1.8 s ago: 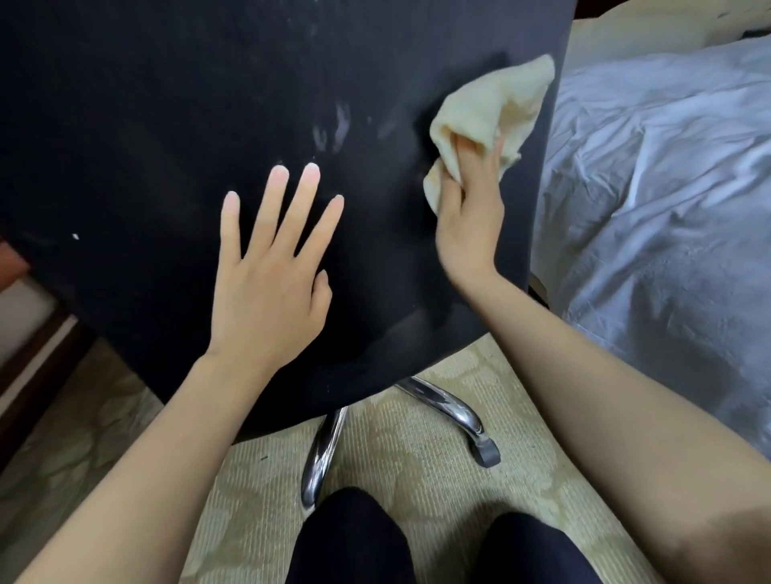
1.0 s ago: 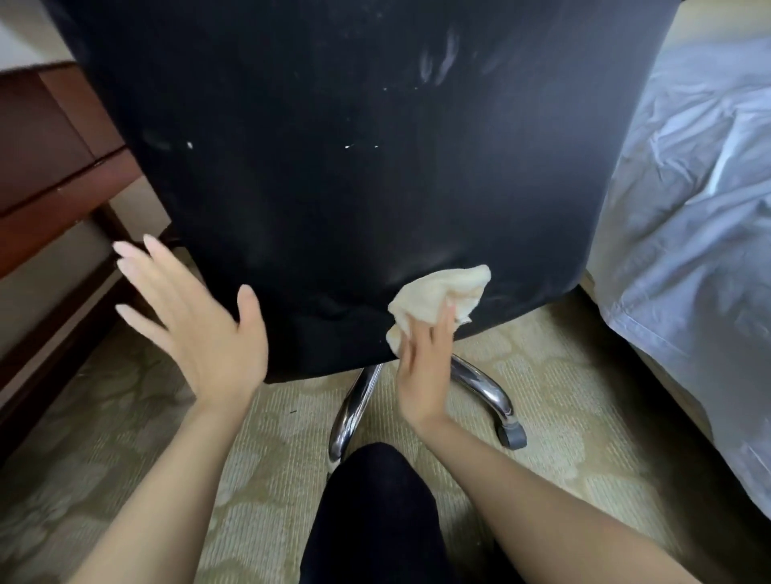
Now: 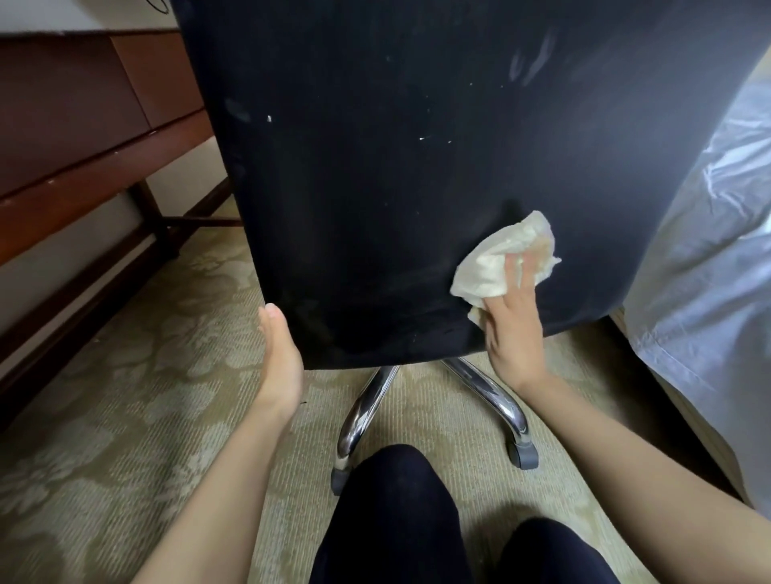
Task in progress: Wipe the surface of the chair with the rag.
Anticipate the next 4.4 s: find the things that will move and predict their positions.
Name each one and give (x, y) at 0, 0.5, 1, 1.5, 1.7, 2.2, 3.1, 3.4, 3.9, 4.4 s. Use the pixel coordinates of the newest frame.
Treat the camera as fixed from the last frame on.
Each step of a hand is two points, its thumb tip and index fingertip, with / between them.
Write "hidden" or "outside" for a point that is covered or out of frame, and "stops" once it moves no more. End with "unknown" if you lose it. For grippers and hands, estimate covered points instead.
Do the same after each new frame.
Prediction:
stained cream rag: (500, 259) (274, 200) (298, 347) (450, 353) (421, 352) (361, 338) (360, 333) (360, 340) (570, 399) (507, 345)
black swivel office chair: (440, 181) (446, 183) (443, 190) (441, 189) (438, 189) (427, 196) (422, 197) (416, 192) (416, 192) (418, 198)
left hand: (273, 294)/(278, 300) (233, 318)/(259, 300) (231, 353)/(269, 351) (264, 336)/(282, 349) (264, 334)/(281, 350) (304, 336)/(326, 351) (317, 336)/(356, 341) (301, 335)/(339, 336) (322, 330)/(334, 345) (337, 332)/(363, 348)
right hand: (479, 301)/(474, 292) (296, 252)/(280, 251) (349, 378)/(327, 374) (481, 361)/(446, 357) (455, 363)/(428, 364) (412, 361)/(388, 360) (409, 358)/(388, 357) (413, 375)/(397, 374) (575, 394)/(580, 377) (489, 350)/(490, 343)

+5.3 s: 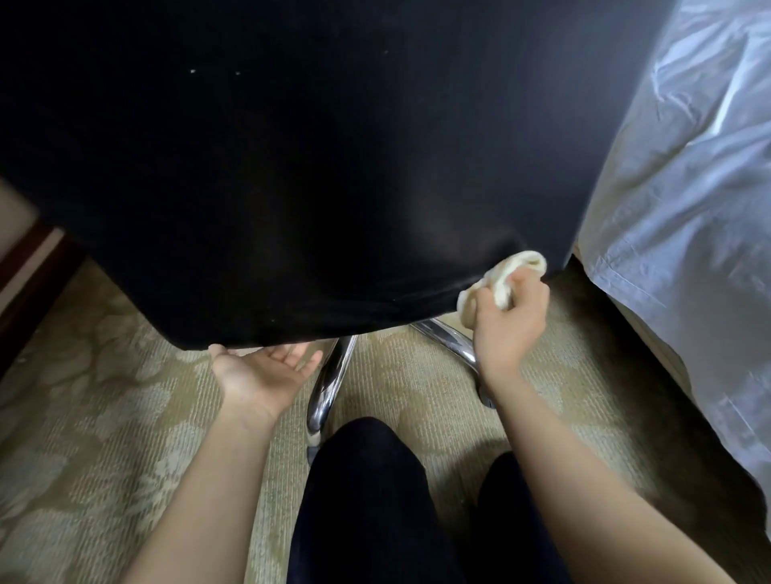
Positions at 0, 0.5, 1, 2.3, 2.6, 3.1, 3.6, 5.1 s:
stained cream rag: (500, 283) (265, 306) (399, 293) (392, 371) (407, 357) (390, 403) (461, 393) (597, 271)
left hand: (224, 339)/(288, 331) (227, 352)/(276, 321) (225, 351)/(279, 344) (316, 338)/(366, 341) (359, 331)/(381, 341) (353, 314)/(345, 339) (393, 359)/(391, 344) (316, 336)/(327, 334)
right hand: (475, 293)/(490, 286) (250, 344)/(237, 327) (387, 325)/(392, 312) (423, 361)/(406, 341) (446, 357)/(424, 339) (472, 442)/(449, 391) (482, 315)/(460, 332) (579, 268)/(598, 267)

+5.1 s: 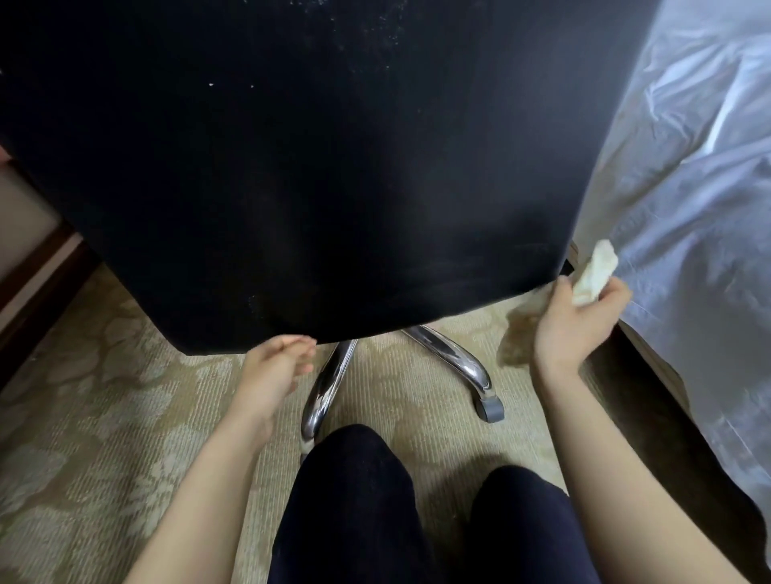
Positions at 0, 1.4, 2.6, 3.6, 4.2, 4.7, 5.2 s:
stained cream rag: (584, 283) (412, 287) (540, 248) (495, 246) (367, 443) (411, 282) (415, 264)
black swivel office chair: (331, 163) (339, 172) (326, 153) (282, 145) (317, 206) (285, 215) (285, 218)
left hand: (307, 339)/(318, 337) (243, 324)/(302, 322) (230, 321)/(259, 344) (306, 321)/(360, 333) (291, 370)/(343, 368) (218, 374)/(270, 348) (310, 284)/(330, 307)
right hand: (567, 279)/(586, 279) (403, 303)/(407, 277) (595, 203)/(600, 201) (526, 182)/(533, 195) (367, 401)/(367, 394) (413, 245)/(419, 229) (410, 278)/(406, 253)

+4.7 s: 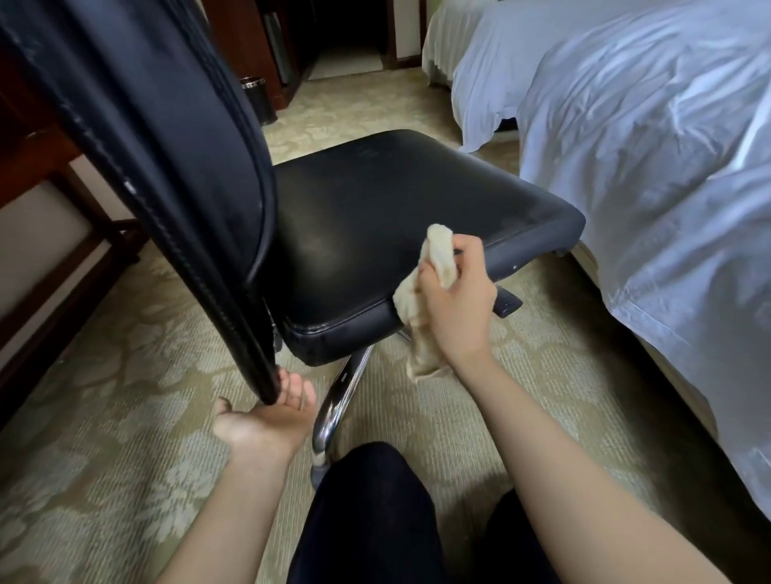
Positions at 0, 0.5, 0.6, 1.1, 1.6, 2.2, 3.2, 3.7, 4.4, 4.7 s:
stained cream rag: (424, 301) (429, 282) (454, 276) (533, 283) (528, 321) (463, 383) (366, 17) hidden outside outside
black swivel office chair: (301, 229) (299, 235) (304, 235) (306, 250) (306, 224) (301, 185) (312, 173) (321, 152) stops
left hand: (232, 388)/(283, 362) (324, 300)/(343, 322) (325, 301)/(340, 323) (309, 304)/(322, 317) (269, 288)/(260, 304) (418, 309)/(399, 338) (144, 93)/(137, 132) unknown
right hand: (427, 264)/(432, 249) (424, 295)/(420, 271) (462, 278)/(463, 258) (563, 263)/(574, 252) (529, 289)/(525, 269) (439, 353)/(457, 321) outside unknown

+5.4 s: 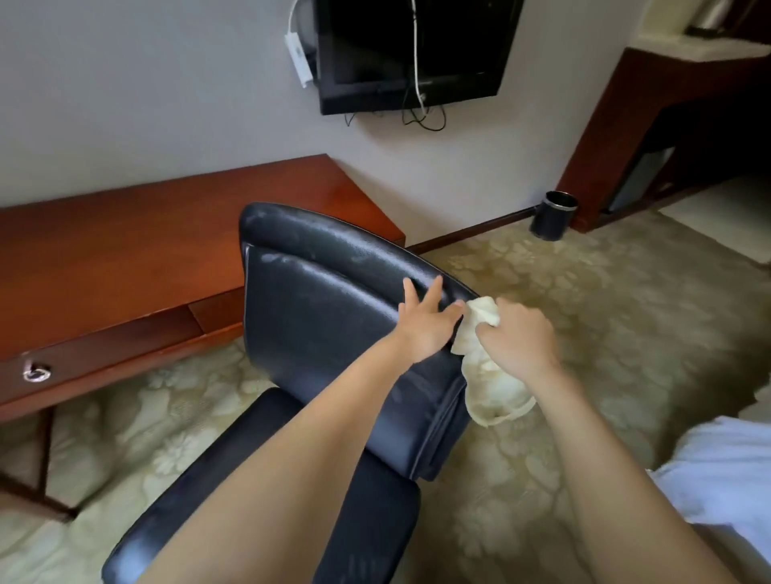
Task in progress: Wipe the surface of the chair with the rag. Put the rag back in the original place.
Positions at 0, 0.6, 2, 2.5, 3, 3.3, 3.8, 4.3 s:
stained cream rag: (488, 367) (572, 553) outside outside outside (412, 579) (432, 357) (377, 209)
black swivel office chair: (337, 397) (359, 458) hidden hidden outside outside (438, 558) (438, 558)
left hand: (462, 300)/(439, 274) (513, 392)/(474, 344) unknown
right hand: (488, 318)/(494, 314) (567, 481)/(585, 499) outside outside outside outside (393, 330)/(388, 336) (375, 204)/(365, 182)

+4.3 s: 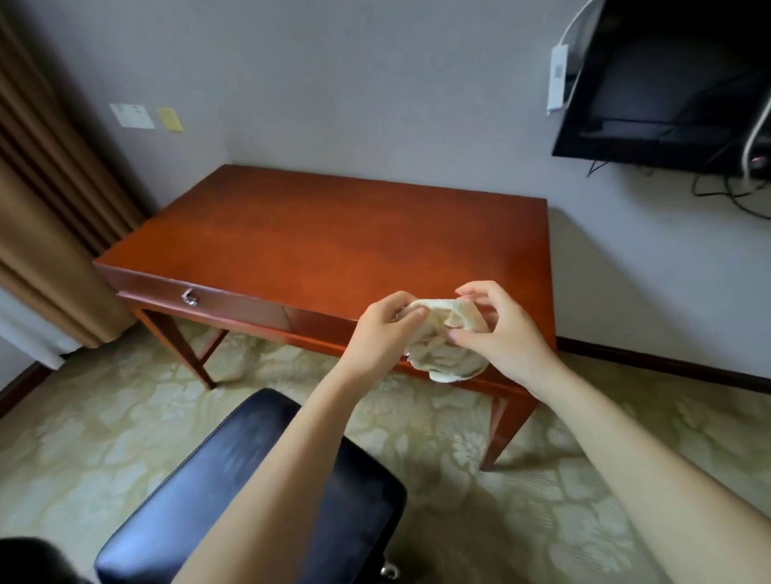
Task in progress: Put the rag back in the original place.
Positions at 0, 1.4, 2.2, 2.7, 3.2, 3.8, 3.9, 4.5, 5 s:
stained cream rag: (443, 341) outside outside outside hidden hidden hidden outside hidden
left hand: (419, 312)/(415, 329) outside outside outside unknown
right hand: (446, 332)/(454, 292) outside outside outside unknown

